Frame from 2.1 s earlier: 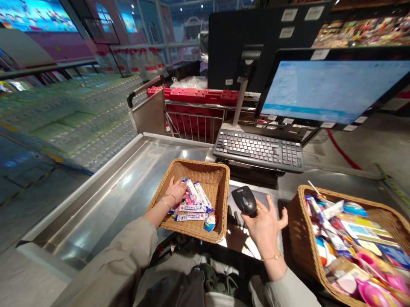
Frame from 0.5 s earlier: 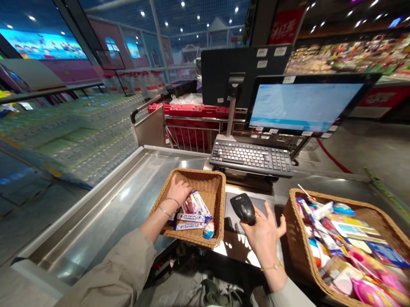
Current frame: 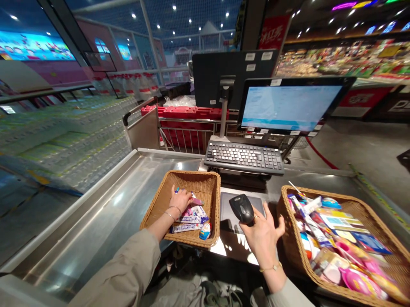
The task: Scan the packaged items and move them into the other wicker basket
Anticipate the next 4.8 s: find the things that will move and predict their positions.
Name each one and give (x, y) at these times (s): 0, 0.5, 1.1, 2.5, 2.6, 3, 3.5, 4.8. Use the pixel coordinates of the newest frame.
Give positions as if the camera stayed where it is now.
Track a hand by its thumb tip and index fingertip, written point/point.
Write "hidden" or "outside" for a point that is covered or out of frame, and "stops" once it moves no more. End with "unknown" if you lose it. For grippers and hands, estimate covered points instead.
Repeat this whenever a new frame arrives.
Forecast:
black handheld barcode scanner: (242, 209) (245, 210) (249, 211) (249, 208) (250, 208) (253, 208) (253, 210) (265, 212)
slim pink tube-shaped pack: (193, 200) (193, 198) (194, 200) (218, 187) (221, 188) (228, 187) (231, 188) (242, 188)
left hand: (194, 199)/(191, 198) (193, 205)/(194, 204) (194, 205)/(195, 205) (216, 191)/(215, 187) (219, 191)/(217, 187) (226, 191)/(224, 188) (228, 192)/(226, 188) (238, 191)/(236, 187)
right hand: (243, 218)/(245, 218) (246, 220)/(247, 218) (250, 219)/(251, 217) (253, 219)/(252, 215) (255, 219)/(253, 215) (258, 220)/(255, 216) (258, 221)/(256, 217) (271, 226)/(269, 216)

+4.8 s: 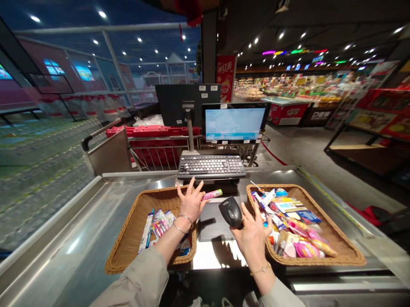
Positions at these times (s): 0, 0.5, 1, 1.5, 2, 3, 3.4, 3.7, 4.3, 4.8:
black handheld barcode scanner: (231, 211) (250, 215) (270, 219) (289, 226) (312, 237) (325, 245) (293, 226) (264, 213) (216, 212) (205, 217)
slim pink tube-shaped pack: (210, 194) (227, 193) (245, 194) (259, 199) (274, 204) (290, 212) (285, 212) (282, 212) stops
left hand: (208, 199)/(207, 195) (225, 197)/(224, 193) (245, 197)/(244, 193) (260, 200)/(258, 197) (276, 206)/(275, 202) (293, 212)/(295, 201) (271, 202)/(270, 188) (244, 197)/(244, 183) (187, 205)/(186, 195) (169, 218)/(171, 208)
right hand: (237, 223)/(235, 215) (255, 225)/(254, 216) (271, 228)/(275, 223) (288, 233)/(295, 231) (312, 244)/(317, 245) (324, 252)/(329, 250) (290, 230)/(297, 230) (265, 222)/(266, 217) (219, 221)/(219, 219) (208, 225)/(209, 224)

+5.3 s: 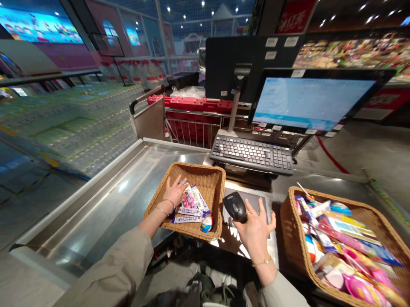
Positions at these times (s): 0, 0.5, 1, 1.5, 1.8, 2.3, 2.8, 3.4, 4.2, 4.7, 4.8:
black handheld barcode scanner: (235, 206) (236, 206) (238, 205) (241, 206) (240, 206) (242, 207) (243, 208) (245, 207) stops
flat pink and blue blister pack: (188, 199) (188, 199) (188, 199) (188, 200) (186, 199) (189, 201) (188, 203) (194, 198) (206, 186) (210, 181) (215, 182)
left hand: (185, 193)/(190, 187) (179, 192)/(185, 186) (187, 196)/(190, 197) (189, 194)/(191, 195) (187, 192)/(186, 195) (187, 191)/(186, 193) (186, 195)/(195, 193) (188, 203)/(196, 193) (203, 190)/(208, 178) (206, 185)/(212, 172) (210, 185)/(216, 172)
right hand: (237, 215)/(239, 214) (237, 213)/(239, 213) (239, 212)/(241, 212) (243, 213)/(245, 213) (242, 213)/(244, 214) (244, 216)/(245, 215) (245, 216)/(247, 214) (247, 216)/(249, 215) (250, 219)/(250, 217) (252, 219)/(251, 214) (253, 219)/(252, 213)

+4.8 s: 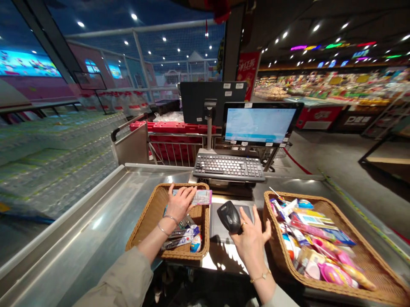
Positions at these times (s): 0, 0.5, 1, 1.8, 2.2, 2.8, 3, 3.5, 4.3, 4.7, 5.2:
black handheld barcode scanner: (229, 217) (233, 216) (235, 216) (239, 216) (243, 215) (263, 220) (275, 225) (305, 241) (346, 269) (368, 287) outside
flat pink and blue blister pack: (197, 197) (209, 196) (214, 196) (217, 195) (218, 194) (236, 192) (246, 192) (271, 198) (296, 212) (304, 219) (315, 230)
left hand: (194, 202)/(198, 188) (206, 201)/(211, 189) (211, 201)/(216, 187) (215, 201)/(219, 186) (216, 200)/(220, 186) (235, 197)/(240, 183) (246, 197)/(252, 184) (272, 202)/(282, 190) (297, 214)/(313, 205) (308, 226)/(319, 214) (326, 241)/(332, 224)
right hand: (235, 227)/(233, 221) (240, 226)/(237, 219) (242, 227)/(240, 220) (247, 228)/(242, 220) (250, 227)/(246, 220) (270, 234)/(267, 225) (281, 239)/(278, 229) (306, 249)/(312, 244) (346, 278)/(354, 277) (371, 299)/(376, 297) outside

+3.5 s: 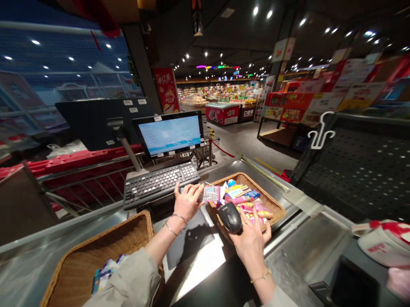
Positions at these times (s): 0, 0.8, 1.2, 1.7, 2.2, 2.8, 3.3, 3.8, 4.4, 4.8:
black handheld barcode scanner: (230, 217) (254, 221) (265, 225) (275, 229) (273, 227) (237, 216) (205, 218) (180, 230) (167, 240) (165, 242)
flat pink and blue blister pack: (207, 194) (226, 196) (233, 197) (241, 201) (248, 205) (258, 210) stops
left hand: (202, 200)/(205, 186) (222, 199)/(227, 187) (232, 204)/(234, 190) (244, 207)/(243, 193) (244, 203)/(243, 188) (211, 200)/(207, 183) (178, 211)/(169, 195) (151, 237)/(136, 222) (115, 274)/(109, 255) (91, 292)/(102, 266)
right hand: (231, 224)/(235, 217) (255, 228)/(259, 223) (267, 232)/(269, 227) (280, 238)/(279, 234) (276, 236)/(277, 231) (239, 223)/(242, 218) (209, 227)/(209, 220) (186, 239)/(185, 232) (172, 249)/(173, 248) (169, 251)/(170, 246)

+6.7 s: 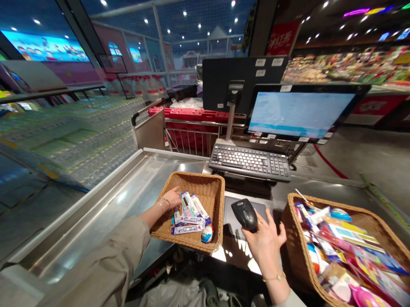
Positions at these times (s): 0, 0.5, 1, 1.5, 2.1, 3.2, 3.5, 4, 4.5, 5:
black handheld barcode scanner: (245, 214) (249, 214) (250, 215) (250, 215) (250, 216) (255, 218) (260, 220) (273, 224) (296, 234) (323, 247)
white and blue candy stick pack: (190, 204) (196, 199) (213, 190) (229, 192) (233, 191) (237, 190) (240, 190) (254, 191) (277, 197) (305, 205)
left hand: (178, 200)/(176, 205) (187, 194)/(188, 194) (202, 191)/(204, 188) (217, 194)/(219, 190) (222, 194)/(224, 190) (226, 194)/(227, 191) (228, 194)/(229, 191) (240, 194)/(241, 192) (262, 198)/(262, 195) (288, 205)/(288, 201)
right hand: (247, 225)/(247, 221) (252, 227)/(252, 220) (254, 228)/(252, 223) (255, 230)/(253, 223) (255, 230)/(253, 226) (262, 232)/(259, 224) (267, 234)/(265, 224) (280, 241)/(277, 233) (303, 252)/(301, 243) (326, 260)/(330, 255)

